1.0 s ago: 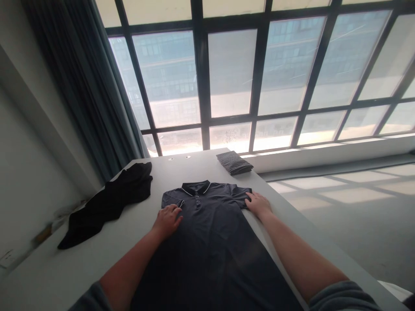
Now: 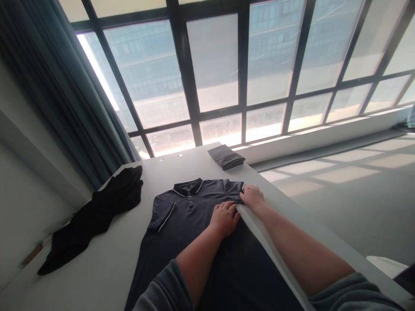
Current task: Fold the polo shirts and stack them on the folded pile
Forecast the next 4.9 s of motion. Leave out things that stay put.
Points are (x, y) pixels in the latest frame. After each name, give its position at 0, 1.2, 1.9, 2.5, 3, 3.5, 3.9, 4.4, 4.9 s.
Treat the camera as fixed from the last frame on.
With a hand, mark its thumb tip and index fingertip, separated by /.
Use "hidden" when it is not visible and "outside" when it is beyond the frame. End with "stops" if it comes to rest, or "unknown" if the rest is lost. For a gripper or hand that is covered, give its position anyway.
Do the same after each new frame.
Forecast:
left hand: (240, 213)/(238, 205) (223, 200)/(226, 202) (227, 197)/(223, 192) (222, 192)/(219, 185) (222, 188)/(219, 182) (181, 203)/(174, 194) (170, 208)/(167, 203) (174, 203)/(169, 197) (177, 202)/(169, 194)
right hand: (241, 192)/(245, 191) (224, 189)/(218, 187) (238, 204)/(235, 204) (228, 205)/(222, 198) (228, 209)/(221, 197) (225, 206)/(221, 195) (225, 199)/(221, 192) (209, 194)/(210, 186) (210, 191)/(212, 183)

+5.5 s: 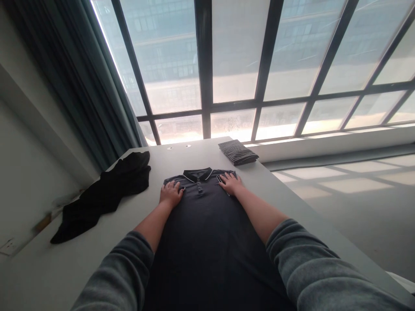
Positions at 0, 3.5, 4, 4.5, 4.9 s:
right hand: (219, 182)/(220, 175) (189, 181)/(191, 178) (187, 181)/(188, 175) (186, 179)/(188, 173) (184, 180)/(183, 173)

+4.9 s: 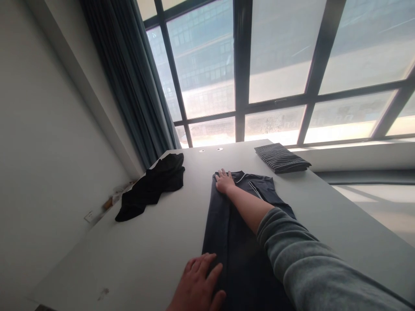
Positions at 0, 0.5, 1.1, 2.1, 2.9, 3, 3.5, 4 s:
navy polo shirt with white trim: (242, 237) (240, 233) (241, 232) (250, 238) (251, 237) (250, 238) (242, 235) (236, 234)
left hand: (222, 295)/(223, 268) (222, 287)/(222, 255) (219, 288)/(222, 257) outside outside outside outside outside
right hand: (215, 183)/(215, 176) (211, 182)/(211, 176) (225, 176)/(227, 173) (260, 181)/(261, 178) (263, 179)/(262, 176) (262, 179)/(261, 175) (254, 173)/(251, 168) (235, 175)/(232, 171)

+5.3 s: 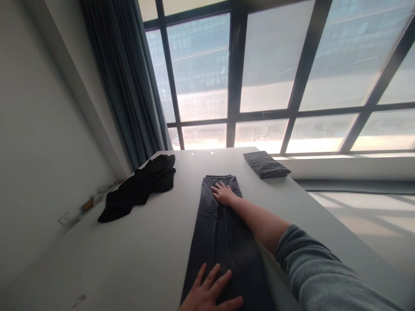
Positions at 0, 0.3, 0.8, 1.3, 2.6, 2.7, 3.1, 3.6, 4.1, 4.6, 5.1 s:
right hand: (212, 194)/(211, 187) (214, 211)/(212, 199) (222, 256)/(212, 235) (225, 201)/(225, 193) (223, 181)/(225, 178) (224, 181)/(225, 177) (237, 212)/(234, 201) (254, 286)/(240, 258) outside outside outside

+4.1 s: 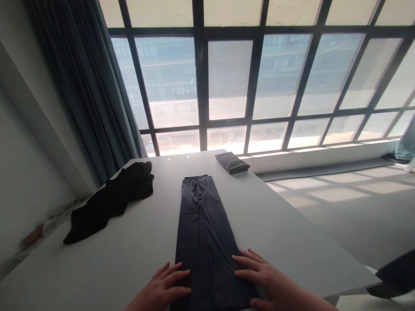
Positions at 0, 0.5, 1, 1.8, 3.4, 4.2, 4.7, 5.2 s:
navy polo shirt with white trim: (203, 228) (204, 228) (204, 228) (204, 226) (203, 215) stops
left hand: outside/(191, 294) (167, 298)/(187, 280) (181, 294)/(194, 278) (179, 274)/(193, 266) (182, 216)/(179, 218) (203, 246)/(204, 226) (196, 231)/(193, 217) (183, 221)/(184, 211)
right hand: (256, 308)/(233, 276) (253, 289)/(240, 279) (253, 287)/(237, 275) (241, 269)/(229, 269) (222, 211)/(222, 213) (211, 239)/(208, 222) (214, 227)/(212, 214) (225, 218)/(219, 209)

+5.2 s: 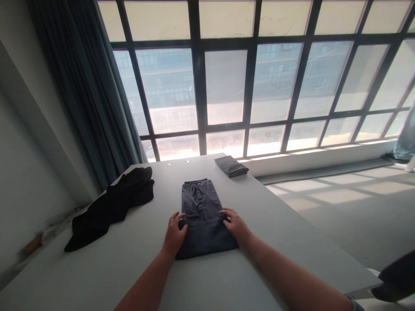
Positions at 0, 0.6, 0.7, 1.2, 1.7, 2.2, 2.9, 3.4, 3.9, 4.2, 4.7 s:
navy polo shirt with white trim: (204, 218) (203, 218) (203, 219) (205, 240) (206, 244) (206, 247) stops
left hand: (184, 225)/(185, 215) (182, 237)/(182, 226) (183, 238)/(184, 231) (184, 274)/(186, 259) (182, 235)/(178, 224) (189, 205)/(185, 198) (189, 200)/(187, 189) (188, 200)/(188, 196) (187, 211)/(182, 212) (187, 201)/(182, 197) (189, 194)/(188, 195)
right hand: (225, 221)/(219, 213) (225, 236)/(220, 228) (225, 235)/(221, 232) (237, 272)/(230, 265) (229, 242)/(225, 227) (212, 202)/(212, 193) (211, 194)/(207, 188) (209, 194)/(210, 193) (213, 207)/(214, 205) (211, 195)/(211, 191) (210, 193)/(209, 193)

